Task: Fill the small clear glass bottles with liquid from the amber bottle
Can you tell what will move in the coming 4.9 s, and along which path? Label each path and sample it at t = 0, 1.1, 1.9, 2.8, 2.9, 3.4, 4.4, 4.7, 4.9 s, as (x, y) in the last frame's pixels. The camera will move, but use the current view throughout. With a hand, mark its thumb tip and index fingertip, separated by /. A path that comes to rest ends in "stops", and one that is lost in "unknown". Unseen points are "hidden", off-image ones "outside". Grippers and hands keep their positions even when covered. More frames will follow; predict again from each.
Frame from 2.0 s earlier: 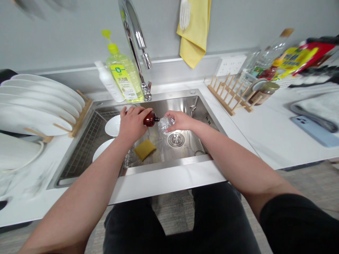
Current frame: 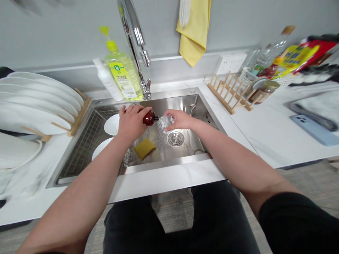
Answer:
amber bottle: (147, 117) (136, 113) (128, 113) (125, 239) (124, 233) (132, 212) stops
small clear square bottle: (166, 121) (166, 117) (212, 131) (265, 140) (265, 141) (268, 141) (300, 195) outside outside
white pump cap: hidden (30, 188) (30, 188) (30, 188) (30, 188) (30, 188) (30, 188) (22, 188) (22, 190)
left hand: (146, 123)/(151, 108) (148, 117)/(136, 105) (144, 117)/(129, 102) (153, 213)/(131, 180) (152, 209)/(130, 180) (154, 195)/(133, 167) (48, 215)/(36, 199) (21, 205)/outside (14, 209)/(1, 214)
right hand: (165, 131)/(164, 119) (166, 127)/(168, 111) (211, 148)/(215, 120) (260, 145)/(271, 136) (259, 145)/(272, 136) (259, 142)/(283, 136) (292, 212)/(300, 176) outside/(282, 239) outside

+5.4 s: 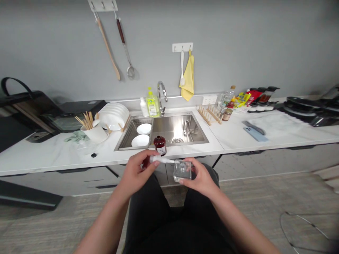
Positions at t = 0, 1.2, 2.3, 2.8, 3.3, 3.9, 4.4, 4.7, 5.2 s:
small clear square bottle: (182, 171) (181, 177) (180, 180) (179, 178) (195, 163) (227, 134) stops
small clear square bottle: (85, 148) (85, 148) (85, 148) (85, 148) (85, 148) (85, 148) (82, 147) (76, 150) (172, 177)
white pump cap: (157, 159) (177, 170) (178, 171) (177, 169) (196, 157) (230, 131) stops
white pump cap: hidden hidden hidden hidden hidden hidden hidden (73, 143) (168, 171)
left hand: (158, 161)/(157, 156) (174, 177)/(181, 158) (181, 179)/(180, 156) (181, 177)/(177, 158) (174, 171)/(173, 155) (116, 151)/(113, 151) (94, 144)/(78, 146) (92, 147)/(76, 148) (171, 186)/(170, 167)
right hand: (180, 180)/(183, 162) (178, 189)/(180, 168) (177, 192)/(178, 168) (175, 189)/(177, 167) (193, 168)/(197, 156) (222, 133)/(233, 132) (223, 144)/(239, 140) (207, 157)/(209, 152) (171, 191)/(172, 162)

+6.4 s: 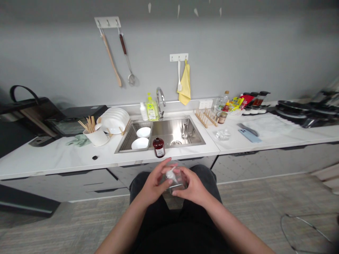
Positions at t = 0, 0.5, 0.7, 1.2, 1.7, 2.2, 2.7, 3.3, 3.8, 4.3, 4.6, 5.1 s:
amber bottle: (159, 147) (159, 147) (159, 147) (159, 147) (159, 147) (159, 147) (159, 147) (159, 147) (159, 147) (159, 146) (157, 139) (159, 121)
small clear square bottle: (176, 181) (172, 183) (174, 181) (175, 179) (177, 179) (179, 173) (183, 166) (184, 166) (187, 166) (186, 153) (184, 141) (173, 121)
white pump cap: (170, 174) (166, 176) (169, 176) (161, 166) (158, 169) (117, 166) (108, 153) (109, 153) (107, 155) stops
left hand: (175, 181)/(173, 160) (174, 185)/(171, 160) (172, 184)/(172, 162) (163, 167)/(163, 158) (160, 169)/(160, 164) (121, 166)/(117, 165) (112, 151)/(108, 152) (114, 150)/(110, 150) (126, 148)/(119, 145) (165, 151)/(156, 142) (162, 143)/(156, 136) (163, 127)/(160, 119)
right hand: (170, 195)/(173, 172) (168, 199)/(170, 175) (169, 197)/(172, 173) (172, 191)/(175, 170) (173, 190)/(176, 170) (178, 183)/(180, 167) (181, 175)/(185, 162) (183, 175)/(187, 162) (185, 174)/(189, 162) (182, 162)/(187, 152) (183, 149)/(185, 140) (172, 130)/(172, 123)

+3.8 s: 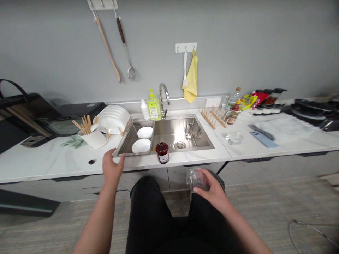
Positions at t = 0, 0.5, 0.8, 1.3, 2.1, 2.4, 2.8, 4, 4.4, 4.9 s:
amber bottle: (162, 152) (162, 151) (160, 144) (163, 122) (163, 126) stops
small clear square bottle: (197, 180) (196, 165) (193, 150) (178, 125) (176, 129) (175, 127) (174, 129) stops
left hand: (125, 154)/(117, 149) (169, 157)/(160, 147) (166, 149)/(159, 140) (167, 128)/(163, 119) (166, 132)/(163, 122) (164, 131)/(163, 121) (163, 131)/(164, 121) (160, 130)/(166, 122) stops
right hand: (194, 187)/(197, 171) (191, 173)/(196, 160) (191, 157)/(193, 146) (177, 131)/(176, 124) (175, 133)/(175, 127) (173, 131)/(175, 126) (172, 133)/(174, 127) stops

